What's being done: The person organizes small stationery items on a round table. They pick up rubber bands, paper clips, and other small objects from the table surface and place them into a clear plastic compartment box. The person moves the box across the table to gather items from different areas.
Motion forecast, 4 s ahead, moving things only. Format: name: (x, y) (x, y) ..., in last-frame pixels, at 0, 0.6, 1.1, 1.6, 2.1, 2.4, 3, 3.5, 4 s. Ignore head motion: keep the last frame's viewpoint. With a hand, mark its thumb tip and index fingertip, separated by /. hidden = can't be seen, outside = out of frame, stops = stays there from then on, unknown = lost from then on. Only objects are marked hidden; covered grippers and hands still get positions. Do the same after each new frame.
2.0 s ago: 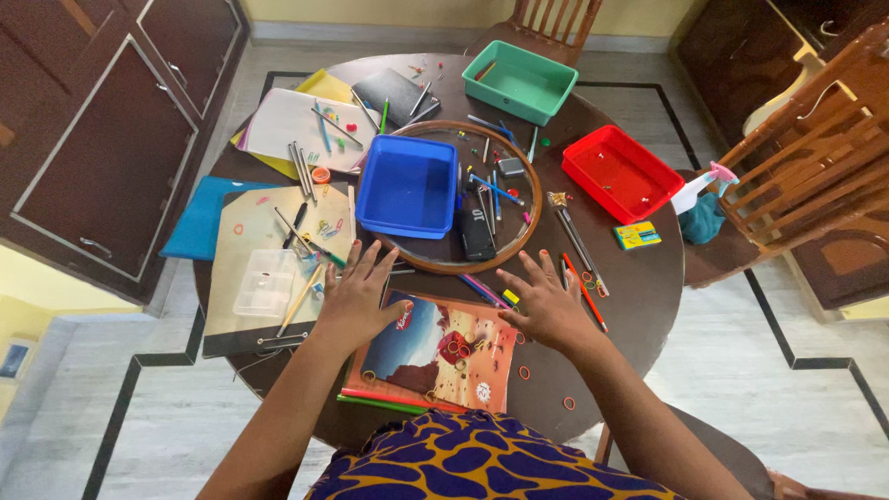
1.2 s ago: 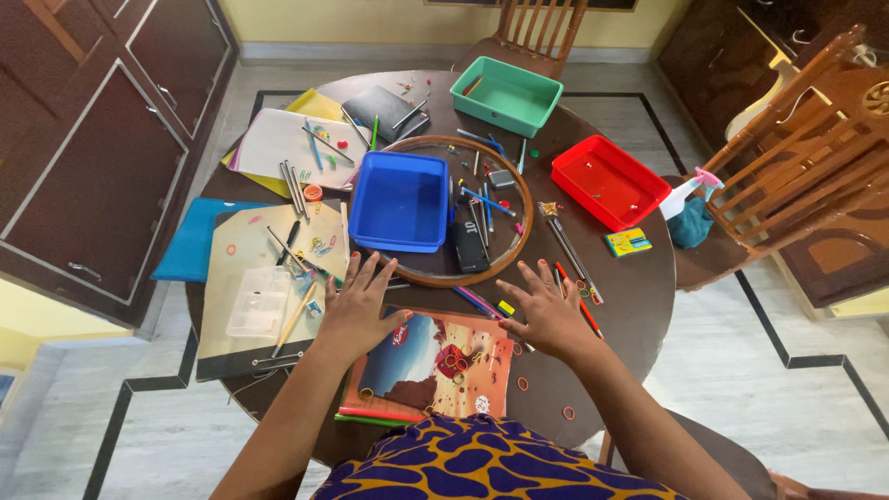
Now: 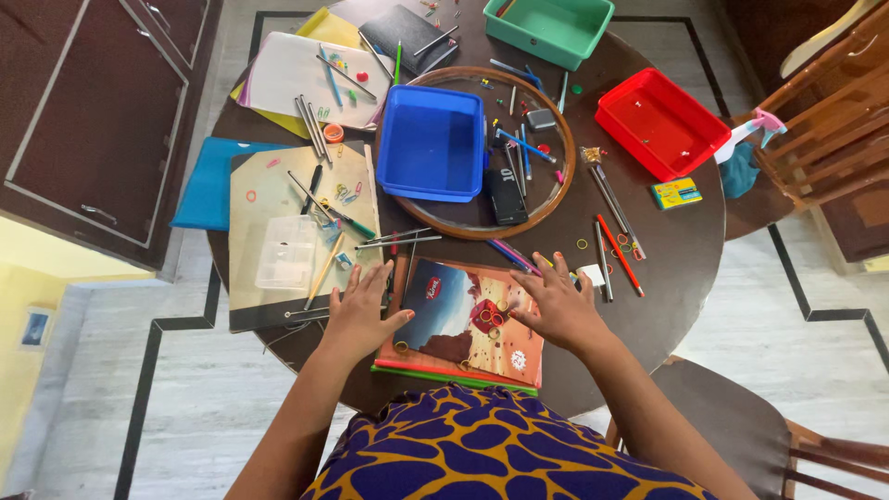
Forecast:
clear plastic compartment box: (288, 253) (288, 253) (288, 253) (279, 249) (295, 239) (357, 252) (412, 296) (425, 304) (433, 290)
left hand: (411, 316)/(387, 260) (387, 315)/(370, 265) (314, 266)/(272, 224) (278, 257)/(243, 229) (271, 244)/(262, 218) (308, 248)/(331, 226) (379, 299)/(377, 264) (385, 291)/(401, 288) (411, 294)/(409, 277)
right hand: (513, 316)/(516, 275) (475, 333)/(479, 292) (457, 342)/(460, 304) (443, 340)/(446, 304) (435, 344)/(439, 304) (421, 318)/(441, 278) (451, 325)/(458, 317) (469, 348)/(467, 339) (500, 345)/(499, 334)

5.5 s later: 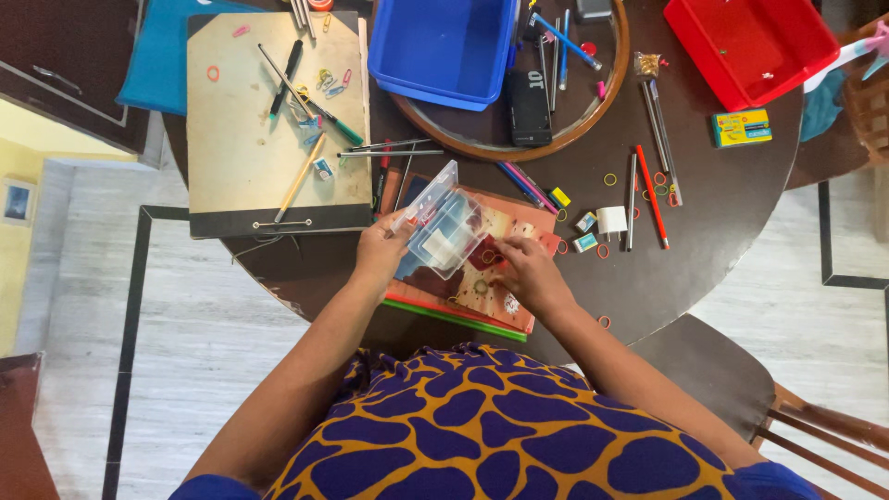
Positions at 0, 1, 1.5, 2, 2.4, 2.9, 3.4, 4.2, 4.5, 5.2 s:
dark green rubber band: (481, 286) (481, 286) (481, 286) (481, 286) (456, 250) hidden hidden hidden hidden hidden
left hand: (412, 223)/(415, 212) (419, 225)/(423, 214) (411, 221)/(413, 210) (402, 217)/(407, 210) (402, 221)/(407, 213) (393, 219)/(398, 210) (393, 220)/(398, 212) (406, 236)/(410, 221) stops
right hand: (496, 281)/(495, 244) (468, 244)/(466, 235) (501, 250)/(502, 241) (488, 257)/(490, 249) (464, 258)/(457, 249) (459, 309)/(455, 304) (480, 293)/(484, 282) (466, 251)/(463, 254) (467, 251)/(471, 259) (463, 221)/(460, 212)

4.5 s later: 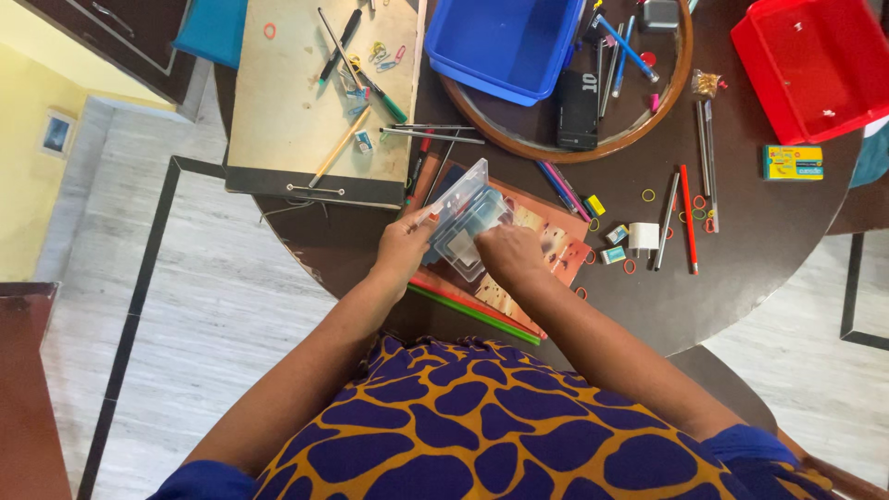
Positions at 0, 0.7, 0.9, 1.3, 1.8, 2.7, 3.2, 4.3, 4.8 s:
clear plastic compartment box: (465, 218) (466, 221) (467, 222) (464, 221) (468, 222) (451, 197) (439, 202) (439, 217) (435, 209)
yellow rubber band: (409, 257) (409, 257) (409, 257) (409, 257) (409, 257) (409, 257) (404, 258) (472, 216) hidden
left hand: (433, 220)/(438, 209) (437, 219)/(443, 205) (439, 218)/(445, 208) (437, 218)/(443, 207) (439, 218)/(444, 207) (409, 187)/(421, 186) (403, 202)/(418, 190) (405, 220)/(421, 204) (388, 199)/(407, 194)
right hand: (492, 245)/(494, 254) (495, 214)/(493, 205) (502, 216)/(500, 212) (493, 224)/(493, 219) (494, 260)/(494, 260) (452, 247)/(459, 245) (405, 265)/(402, 260) (462, 226)/(471, 224) (484, 211)/(490, 206)

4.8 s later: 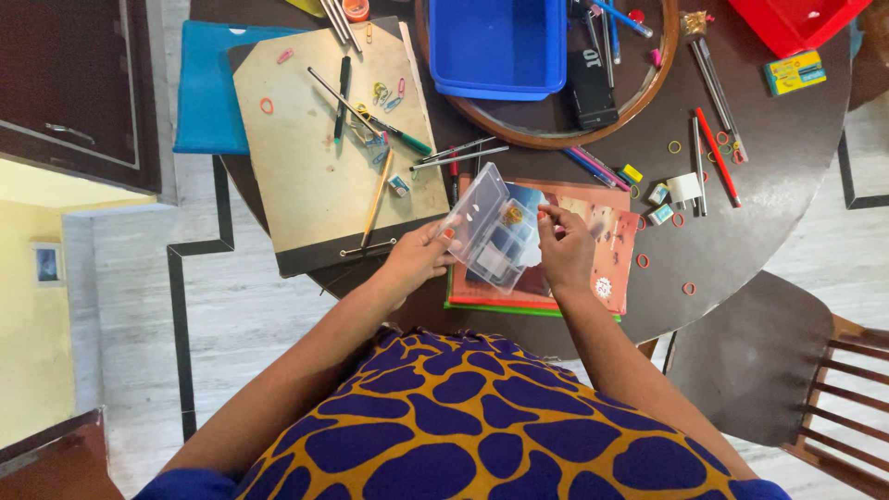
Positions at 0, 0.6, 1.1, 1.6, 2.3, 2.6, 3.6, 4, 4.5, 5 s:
clear plastic compartment box: (495, 229) (368, 154) (387, 167) (416, 180) (394, 171) (390, 175) (528, 247) (556, 240) (561, 232) (561, 235)
notebook with desert picture cover: (554, 247) (554, 247) (554, 247) (554, 247) (568, 248) (580, 246) stops
left hand: (449, 234)/(459, 222) (301, 184)/(319, 166) (323, 190)/(341, 175) (357, 191)/(372, 178) (335, 192)/(350, 179) (330, 197)/(345, 182) (480, 241)/(493, 245) (509, 243)/(516, 234) (513, 243)/(517, 230) (516, 248)/(518, 234)
right hand: (541, 216)/(543, 209) (463, 212)/(447, 192) (465, 209)/(466, 200) (491, 218)/(487, 208) (461, 220)/(467, 216) (461, 215)/(463, 214) (574, 248)/(573, 238) (669, 274)/(670, 265) (617, 291)/(622, 283) (655, 263)/(655, 256)

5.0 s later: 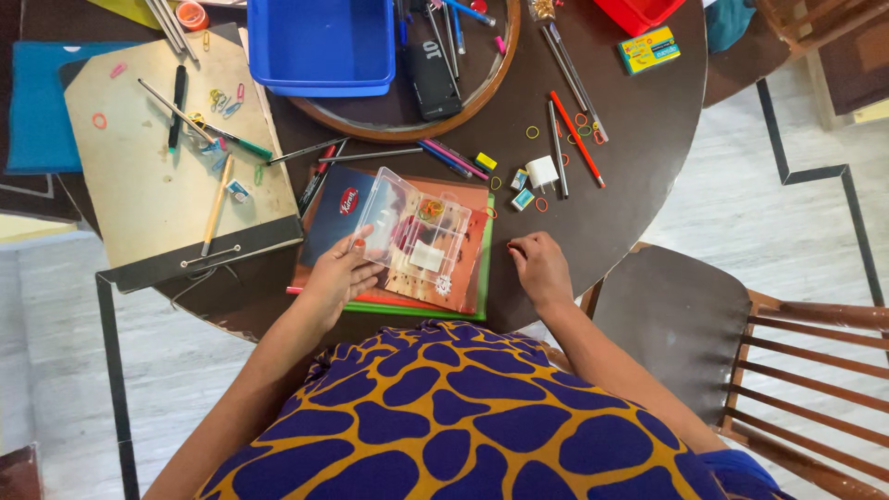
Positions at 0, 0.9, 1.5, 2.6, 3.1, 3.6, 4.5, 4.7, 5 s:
clear plastic compartment box: (413, 229) (412, 230) (425, 222) (436, 216) (424, 203) (424, 202) (424, 201) (422, 200) (413, 194)
red rubber band: (511, 247) (438, 206) hidden hidden hidden hidden hidden hidden hidden
red rubber band: (558, 274) (558, 274) (557, 272) (512, 262) (509, 266) (459, 198) hidden hidden hidden
red rubber band: (542, 204) (542, 204) (542, 204) (542, 204) (542, 204) (542, 204) (538, 199) (469, 201) hidden
left hand: (360, 245)/(370, 231) (366, 248)/(374, 232) (373, 244)/(378, 228) (394, 227)/(395, 210) (457, 255)/(445, 200) (449, 275)/(439, 193) (435, 270)/(418, 192) (433, 263)/(420, 195) (438, 257)/(429, 196)
right hand: (512, 250)/(513, 244) (443, 209)/(442, 202) (555, 263)/(560, 252) (507, 233)/(512, 226) (509, 270)/(515, 268) (465, 207)/(468, 198) (531, 197)/(537, 196) (474, 203)/(476, 195) (466, 215)/(464, 198)

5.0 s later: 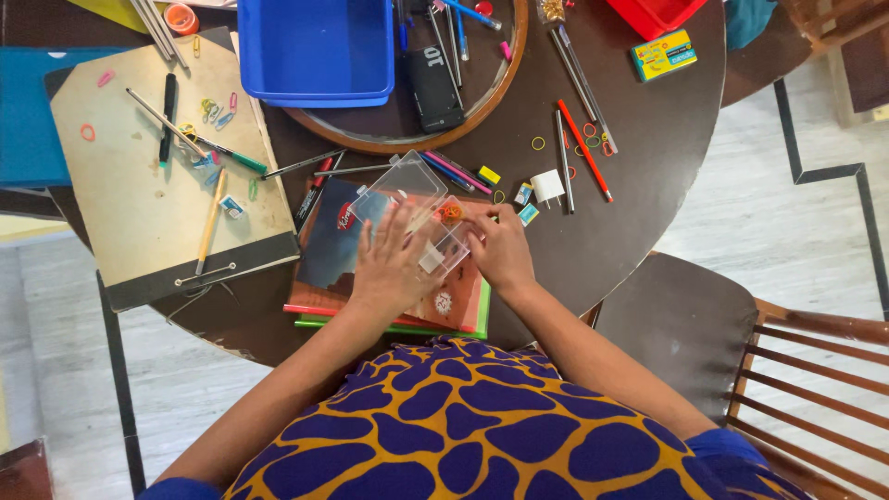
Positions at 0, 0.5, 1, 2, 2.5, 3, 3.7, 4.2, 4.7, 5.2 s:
clear plastic compartment box: (414, 214) (419, 205) (423, 216) (450, 214) (461, 212) (459, 213) (473, 201) (471, 201) (475, 201) (469, 205)
white charger plug: (547, 186) (547, 186) (547, 186) (547, 186) (543, 188) (535, 228) stops
red pencil: (585, 150) (585, 150) (585, 150) (585, 150) (585, 150) (585, 150) (585, 150) (585, 150) (592, 142) (564, 157)
yellow rubber band: (538, 143) (538, 143) (538, 143) (538, 143) (538, 143) (538, 143) (538, 148) (515, 171) hidden hidden
yellow-green rubber band: (499, 197) (499, 197) (494, 215) (484, 192) hidden hidden hidden hidden hidden hidden
left hand: (439, 279)/(430, 219) (388, 224)/(379, 207) (385, 228)/(382, 225) (426, 240)/(418, 230) (432, 237)/(424, 219) (431, 239)/(425, 231) (449, 228)/(441, 220) (448, 227)/(441, 219) (448, 229)/(442, 219) (442, 233)/(436, 221)
right hand: (469, 234)/(467, 216) (464, 246)/(465, 231) (492, 230)/(495, 219) (495, 199)/(496, 192) (548, 174)/(548, 156) (546, 240)/(532, 210) (546, 150)/(544, 149) (524, 175)/(521, 166) (597, 175)/(602, 156) (573, 188)/(581, 172)

